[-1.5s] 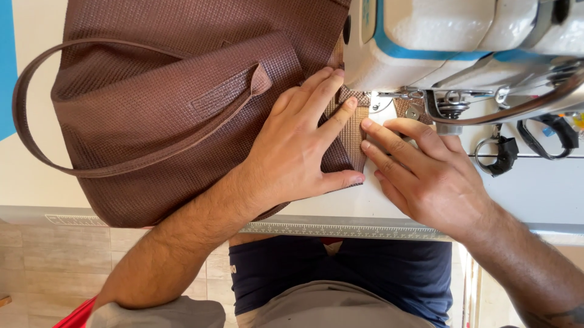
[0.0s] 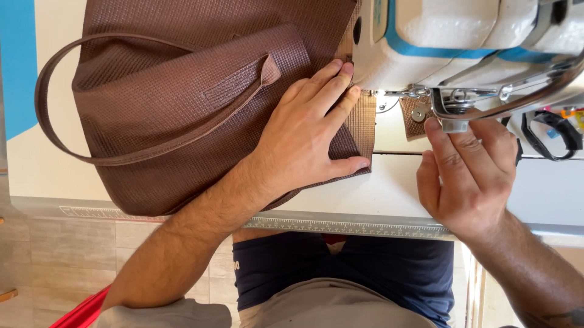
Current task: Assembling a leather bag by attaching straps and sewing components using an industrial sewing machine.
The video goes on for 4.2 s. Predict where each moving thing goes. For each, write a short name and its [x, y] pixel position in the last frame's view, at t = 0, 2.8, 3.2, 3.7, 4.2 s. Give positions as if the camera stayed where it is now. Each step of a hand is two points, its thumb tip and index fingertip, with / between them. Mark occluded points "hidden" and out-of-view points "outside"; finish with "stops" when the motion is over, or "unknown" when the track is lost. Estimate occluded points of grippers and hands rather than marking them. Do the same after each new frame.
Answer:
brown leather tote bag: [214, 100] [152, 161] [148, 150] [154, 158] [151, 161]
black-handled scissors: [534, 126] [534, 126] [534, 126] [529, 113] [556, 171]
left hand: [367, 165]/[355, 87] [308, 198]/[303, 125] [293, 147]/[294, 142] [313, 120]/[312, 130] [304, 117]/[305, 126]
right hand: [437, 147]/[431, 123] outside [507, 147]/[543, 126] [522, 142]/[531, 91] [533, 230]/[569, 167]

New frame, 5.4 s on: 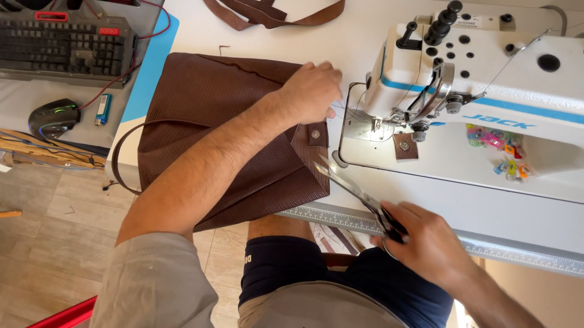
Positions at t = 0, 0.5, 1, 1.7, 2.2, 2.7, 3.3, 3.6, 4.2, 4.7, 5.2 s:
brown leather tote bag: [233, 137] [228, 141] [230, 147] [227, 147] [226, 151] [224, 153] [224, 156] [225, 150] [209, 164] [177, 232] outside
black-handled scissors: [370, 202] [394, 222] [393, 227] [358, 190] [458, 205] [456, 162] [455, 152] stops
small leather tab with metal snap: [405, 147] [405, 147] [405, 147] [405, 147] [405, 147] [405, 147] [405, 147] [408, 147] [298, 179] [373, 194] [457, 211]
left hand: [331, 121]/[338, 104] [319, 155]/[305, 126] [323, 160]/[327, 154] [335, 154]/[335, 148] [307, 105]/[324, 73] [262, 169]/[266, 145] [255, 225]/[224, 223] [232, 207]/[232, 189] [166, 206]/[167, 209] [74, 212]/[49, 206] outside/[46, 268]
right hand: [374, 239]/[381, 203] [399, 263]/[406, 225] [394, 265]/[404, 226] [370, 222]/[368, 191] [447, 237]/[467, 208] [446, 190]/[468, 173] [404, 155]/[422, 150] [398, 156]/[419, 155] [295, 183]/[297, 176] [258, 137]/[282, 134] [456, 229]/[455, 227]

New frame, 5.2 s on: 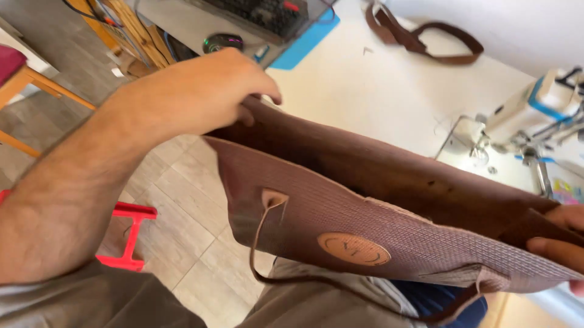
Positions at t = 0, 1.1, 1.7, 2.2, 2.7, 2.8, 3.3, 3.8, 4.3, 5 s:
brown leather tote bag: [374, 214] [381, 210] [384, 208] [385, 204] [385, 204] [385, 205] [400, 204] [413, 199] [409, 202] [412, 198]
small leather tab with metal snap: [540, 230] [510, 238] [515, 248] [517, 254] [515, 255] [518, 254] [554, 258] [553, 262] [554, 263] [568, 246]
left hand: [239, 110]/[274, 105] [289, 147]/[295, 150] [304, 140]/[299, 139] [307, 150]/[308, 121] [301, 139]/[304, 122] [299, 137]/[304, 123] [313, 124]/[321, 122] [333, 125]/[340, 116] [404, 168]/[414, 155] [409, 161]/[406, 164]
right hand: [535, 243]/[532, 243] [500, 243]/[499, 243] [495, 249]/[487, 234] [491, 255]/[491, 240] [489, 241]/[498, 243] [490, 239]/[503, 240] [522, 242]/[539, 241] [524, 245]/[536, 243] [524, 246]/[536, 244] [559, 238]/[561, 227]

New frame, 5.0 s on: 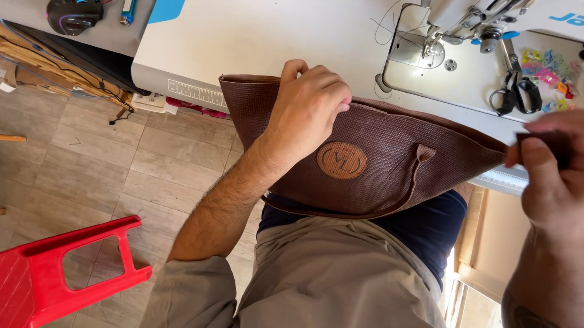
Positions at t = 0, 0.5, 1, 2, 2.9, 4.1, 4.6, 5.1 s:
small leather tab with metal snap: [542, 149] [389, 96] [376, 102] [359, 110] [356, 113] [356, 122] [365, 117] [362, 117]
left hand: [346, 100]/[342, 107] [344, 98]/[341, 109] [345, 104]/[340, 110] [344, 113]/[336, 124] [343, 112]/[341, 121] [348, 117]/[338, 135] [361, 122]/[343, 127] [350, 105]/[345, 115]
right hand: [532, 139]/[533, 126] [397, 91]/[390, 77] [384, 92]/[381, 89] [365, 104]/[370, 105] [367, 116]/[368, 118] [366, 130]/[364, 129] [386, 114]/[376, 98] [387, 119]/[377, 113]

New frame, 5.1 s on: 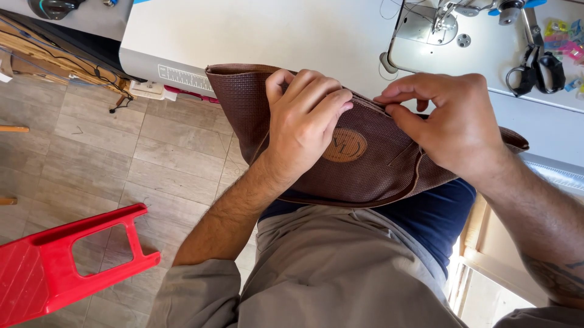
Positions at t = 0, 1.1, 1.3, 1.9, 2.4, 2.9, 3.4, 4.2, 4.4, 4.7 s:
brown leather tote bag: [354, 141] [352, 143] [354, 143] [352, 142] [350, 142] [351, 142] [349, 142] [344, 145] [346, 144] [342, 147]
small leather tab with metal snap: [365, 102] [365, 103] [365, 102] [368, 104] [366, 100] [364, 103] [362, 102] [362, 105] [360, 111] [356, 116]
left hand: [351, 89]/[345, 100] [350, 96]/[351, 100] [338, 85]/[335, 97] [340, 91]/[346, 102] [346, 95]/[354, 103] [344, 91]/[346, 101] [354, 93]/[345, 99] [359, 93]/[344, 103] [361, 100]/[351, 107] [356, 108]/[349, 109]
right hand: [392, 104]/[382, 97] [389, 103]/[386, 102] [387, 104]/[386, 102] [388, 110]/[385, 102] [387, 103]/[385, 97] [383, 102]/[379, 99] [369, 106]/[369, 108] [336, 194]/[350, 172] [375, 117]/[379, 84] [363, 111]/[360, 112]

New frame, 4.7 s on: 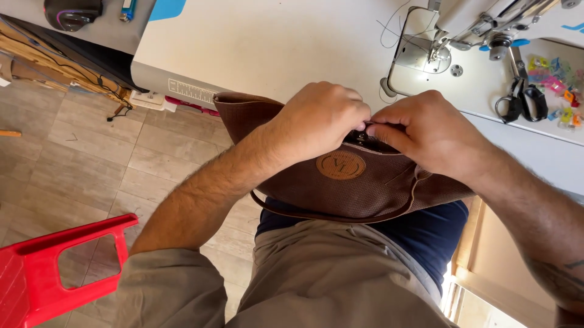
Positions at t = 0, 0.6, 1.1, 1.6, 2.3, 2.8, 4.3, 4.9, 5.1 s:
brown leather tote bag: [349, 164] [346, 173] [303, 122] [315, 38] [304, 47] [301, 47] [310, 40] stops
small leather tab with metal snap: [362, 136] [367, 124] [368, 77] [381, 75] [378, 75] [380, 74] [392, 67] stops
left hand: [362, 128]/[356, 129] [341, 183]/[335, 178] outside [376, 53]/[372, 45] [384, 66]/[393, 59] [371, 90]/[387, 69] [427, 51]/[416, 48] [428, 67]/[419, 67] [429, 59]/[417, 62]
right hand: [370, 132]/[367, 131] [378, 118]/[374, 123] [380, 78]/[369, 85] [390, 76]/[383, 91] [390, 82]/[397, 76] [386, 81]/[384, 80] [399, 96]/[394, 88] stops

